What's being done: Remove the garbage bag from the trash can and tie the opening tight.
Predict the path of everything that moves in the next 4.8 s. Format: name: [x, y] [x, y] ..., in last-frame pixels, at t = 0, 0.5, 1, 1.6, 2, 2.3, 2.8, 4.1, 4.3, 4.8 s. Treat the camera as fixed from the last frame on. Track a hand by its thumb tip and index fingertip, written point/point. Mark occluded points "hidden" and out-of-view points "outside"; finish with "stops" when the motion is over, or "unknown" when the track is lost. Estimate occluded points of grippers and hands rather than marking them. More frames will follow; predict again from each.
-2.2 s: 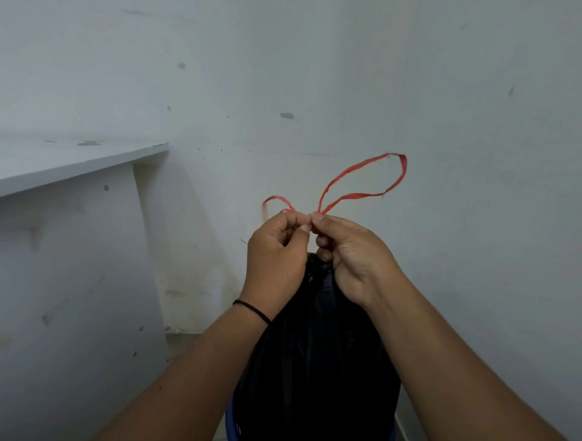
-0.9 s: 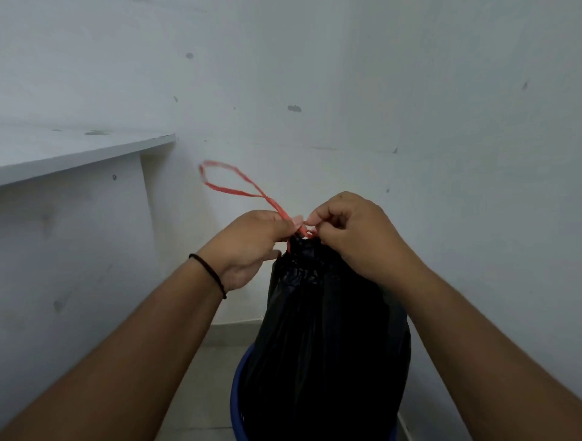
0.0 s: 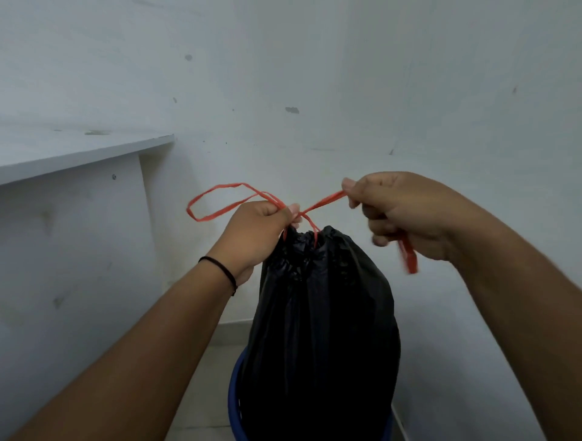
left hand: [297, 201]/[303, 218] [276, 201]/[292, 217] [316, 201]/[327, 210] [335, 208]/[346, 221] [307, 215]/[317, 216] [318, 204]/[326, 199] [307, 196]/[324, 201] [316, 234]/[311, 239] [314, 223]/[310, 234] [302, 232]/[305, 239]
right hand: [338, 182]/[352, 209] [393, 257]/[402, 280] [386, 186]/[378, 189] [333, 204]/[319, 214] [343, 204]/[334, 209] [320, 212]/[321, 214] [309, 216]/[311, 223] [313, 220]/[319, 232] [319, 233]/[318, 214] [313, 239]/[305, 233]

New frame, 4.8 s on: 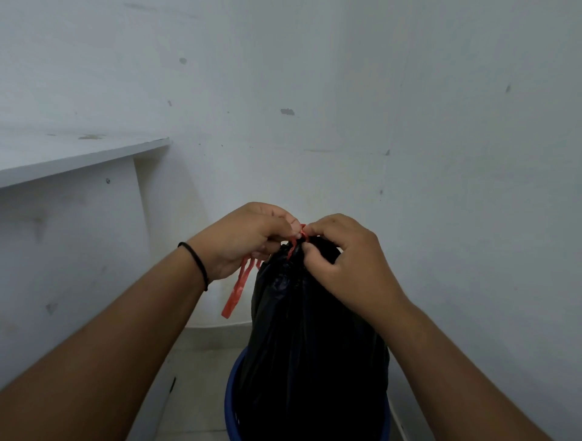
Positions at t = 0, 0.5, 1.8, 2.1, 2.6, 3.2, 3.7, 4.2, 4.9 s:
full black garbage bag with red drawstring: [315, 346] [322, 349] [318, 356] [319, 366] [319, 374] [305, 395] [303, 378] [291, 354] [304, 312]
left hand: [294, 235]/[298, 242] [311, 226]/[314, 236] [331, 278]/[304, 238] [328, 276]/[297, 245] [310, 305]/[320, 292] [291, 302]/[293, 277] [242, 384]/[227, 367] [229, 389]/[240, 392] [246, 389]/[246, 367]
right hand: [306, 242]/[298, 235] [330, 227]/[334, 232] [333, 243]/[310, 222] [309, 255]/[291, 246] [345, 278]/[327, 269] [249, 352]/[277, 286] [281, 298]/[284, 304] [280, 265]/[281, 278] [309, 215]/[309, 214]

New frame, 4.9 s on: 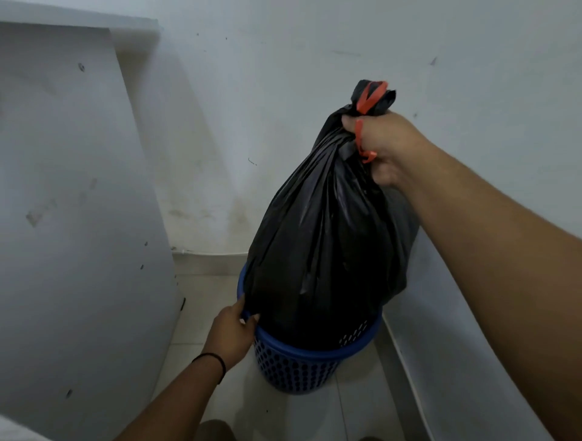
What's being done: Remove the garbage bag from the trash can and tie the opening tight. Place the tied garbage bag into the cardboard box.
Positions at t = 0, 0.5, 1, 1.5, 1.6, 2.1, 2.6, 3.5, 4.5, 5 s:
full black garbage bag with red drawstring: [327, 241] [323, 165] [320, 91] [350, 147] [350, 165] outside hidden hidden hidden hidden
left hand: [257, 313]/[256, 293] [235, 210]/[232, 213] [246, 130]/[242, 139] [254, 126]/[245, 125] [247, 134]/[237, 135] outside unknown
right hand: [342, 127]/[344, 122] [319, 48]/[319, 63] [338, 2]/[345, 20] outside outside outside unknown

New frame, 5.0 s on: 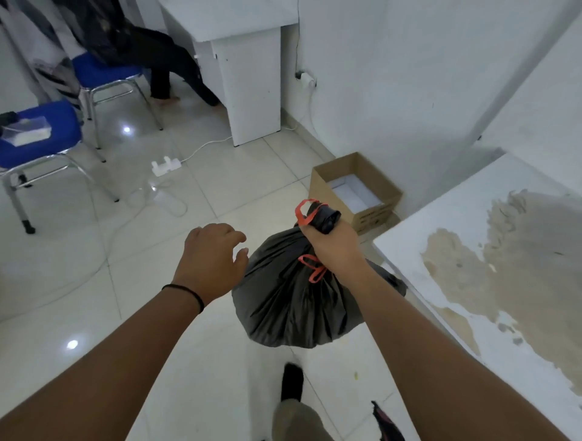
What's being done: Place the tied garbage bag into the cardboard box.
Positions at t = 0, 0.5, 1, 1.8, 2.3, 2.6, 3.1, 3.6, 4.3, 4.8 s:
full black garbage bag with red drawstring: [300, 291] [301, 173] [318, 114] [357, 96] [360, 123] [347, 144] [347, 156] [360, 163] [352, 176] [348, 184]
left hand: [241, 252]/[238, 244] [254, 132]/[252, 133] [280, 73]/[281, 81] [329, 85]/[334, 85] [335, 121]/[341, 114] [329, 131]/[335, 123] [341, 137]/[348, 124] [348, 148]/[348, 149] [356, 145]/[359, 146] [363, 163]/[364, 166]
right hand: [296, 217]/[308, 232] [298, 107]/[300, 123] [338, 65]/[337, 74] [387, 43]/[388, 54] [380, 77]/[385, 82] [372, 100]/[372, 103] [372, 109]/[371, 114] [373, 126]/[376, 130] [381, 176]/[387, 183] [372, 180]/[378, 184]

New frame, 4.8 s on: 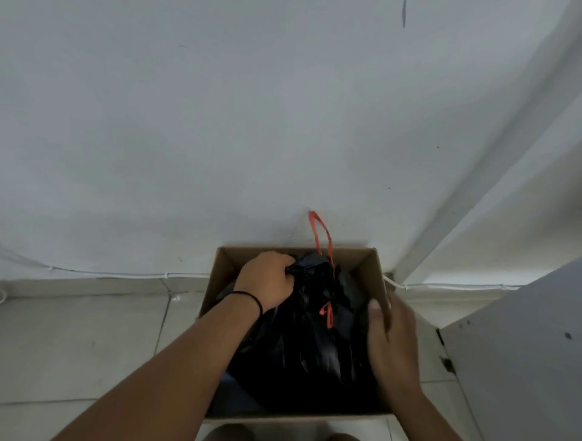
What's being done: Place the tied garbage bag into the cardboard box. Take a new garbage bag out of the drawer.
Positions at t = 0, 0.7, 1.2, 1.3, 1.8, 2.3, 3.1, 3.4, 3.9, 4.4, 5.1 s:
full black garbage bag with red drawstring: [300, 341] [296, 330] [297, 322] [297, 322] [297, 322] [297, 322] [297, 322] [297, 322] [297, 322] [297, 322] hidden
left hand: [290, 274]/[294, 274] [276, 342]/[265, 310] [239, 341]/[238, 332] [234, 356]/[234, 344] [205, 431]/[207, 404] [221, 395]/[223, 360] unknown
right hand: [371, 301]/[373, 291] [313, 329]/[323, 292] [357, 349]/[359, 332] [359, 364]/[361, 344] [356, 418]/[361, 380] [367, 389]/[370, 366] unknown

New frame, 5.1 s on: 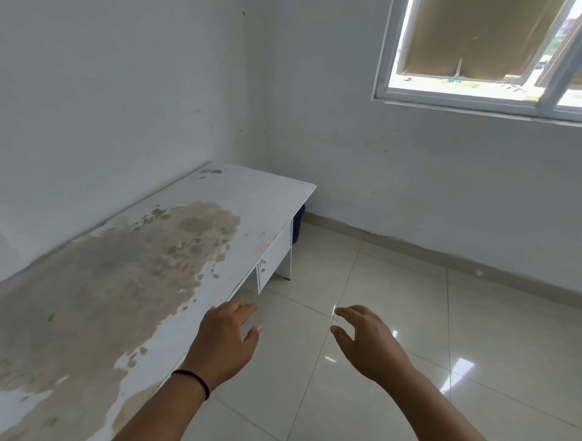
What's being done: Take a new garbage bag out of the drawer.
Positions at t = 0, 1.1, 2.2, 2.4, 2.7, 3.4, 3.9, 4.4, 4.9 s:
white desk drawer: [276, 244] [276, 244] [276, 244] [276, 244] [276, 244] [272, 221] [292, 225] [299, 236] [300, 235]
left hand: [259, 326]/[256, 306] [301, 212]/[293, 210] [286, 238]/[278, 230] [288, 239]/[278, 229] [289, 239]/[278, 229] [290, 240]/[278, 229] [301, 228]/[284, 225] [311, 226]/[285, 224] [316, 238]/[307, 237]
right hand: [332, 324]/[333, 305] [333, 196]/[326, 195] [304, 234]/[300, 233] [302, 233]/[296, 231] [294, 225]/[288, 222] [285, 221]/[293, 224] [309, 228]/[317, 232] [317, 237]/[325, 241] [320, 231]/[321, 234]

